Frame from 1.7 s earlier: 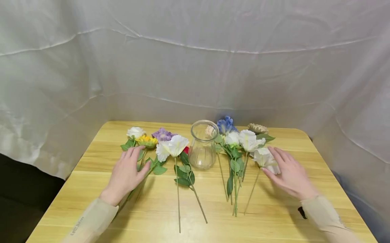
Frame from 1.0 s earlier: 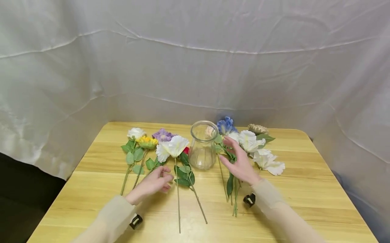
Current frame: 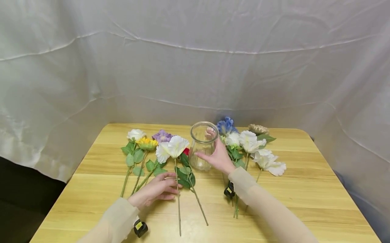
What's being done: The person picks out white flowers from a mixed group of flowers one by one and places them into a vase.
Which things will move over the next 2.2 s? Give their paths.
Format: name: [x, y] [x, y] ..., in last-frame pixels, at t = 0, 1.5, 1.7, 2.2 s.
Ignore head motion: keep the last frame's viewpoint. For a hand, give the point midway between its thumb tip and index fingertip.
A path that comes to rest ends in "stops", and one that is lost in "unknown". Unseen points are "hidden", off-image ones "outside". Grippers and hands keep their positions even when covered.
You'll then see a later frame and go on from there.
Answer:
white iris with ruffled petals: [176, 148] [158, 103] [160, 88] [173, 42]
left hand: [178, 179] [170, 137] [173, 124] [185, 92]

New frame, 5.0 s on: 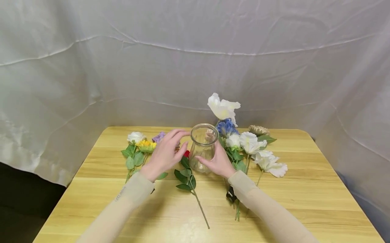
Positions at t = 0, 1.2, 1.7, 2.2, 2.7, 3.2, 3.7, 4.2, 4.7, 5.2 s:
left hand: [190, 138] [148, 173] [149, 179] [151, 181] [149, 180] [153, 181] [156, 184] [157, 188] [158, 187] [158, 184]

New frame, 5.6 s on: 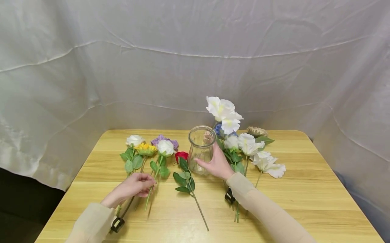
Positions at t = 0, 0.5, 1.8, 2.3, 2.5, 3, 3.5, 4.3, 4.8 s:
short-stemmed white rose: [165, 148] [163, 142] [166, 114] [164, 94] [161, 83] [167, 65] [175, 65] [172, 79] [186, 88]
left hand: [157, 184] [157, 179] [166, 153] [170, 135] [173, 127] [183, 113] [192, 113] [191, 120] [196, 127]

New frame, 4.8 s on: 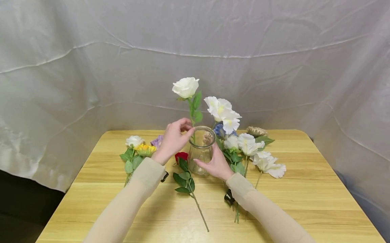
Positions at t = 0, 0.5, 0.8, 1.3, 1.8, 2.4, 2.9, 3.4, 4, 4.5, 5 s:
short-stemmed white rose: [186, 88] [191, 90] [193, 91] [197, 94] [195, 108] [202, 119] stops
left hand: [196, 128] [196, 126] [197, 128] [198, 130] [199, 131] [191, 134] [178, 150] [152, 159] [127, 171] [127, 177] [130, 181]
right hand: [200, 147] [200, 147] [201, 146] [201, 147] [201, 146] [201, 146] [210, 150] [209, 163] [173, 173] [159, 174] [158, 176]

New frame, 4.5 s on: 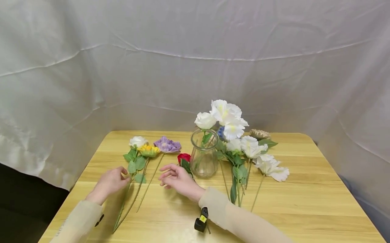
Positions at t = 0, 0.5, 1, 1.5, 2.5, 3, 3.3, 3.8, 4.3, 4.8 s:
long-stemmed white rose: [138, 142] [138, 142] [138, 142] [138, 142] [131, 131] [125, 116] [127, 107] [136, 91] [156, 77] [163, 51]
left hand: [130, 177] [133, 181] [132, 182] [134, 177] [134, 170] [134, 162] [136, 156] [149, 144] [165, 134] [177, 116]
right hand: [162, 175] [161, 177] [162, 178] [164, 179] [167, 181] [171, 178] [177, 174] [189, 174] [203, 173] [217, 157]

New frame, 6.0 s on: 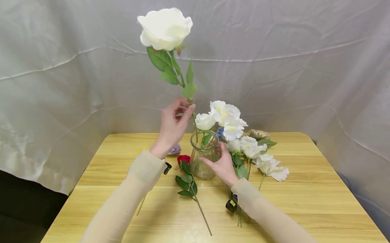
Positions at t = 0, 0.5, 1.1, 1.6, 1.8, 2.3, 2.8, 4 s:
long-stemmed white rose: [165, 30] [163, 51] [164, 69] [168, 78] [169, 80] [191, 83] [192, 95] [199, 93]
left hand: [194, 107] [194, 116] [192, 126] [194, 131] [195, 133] [198, 137] [196, 135] [191, 147]

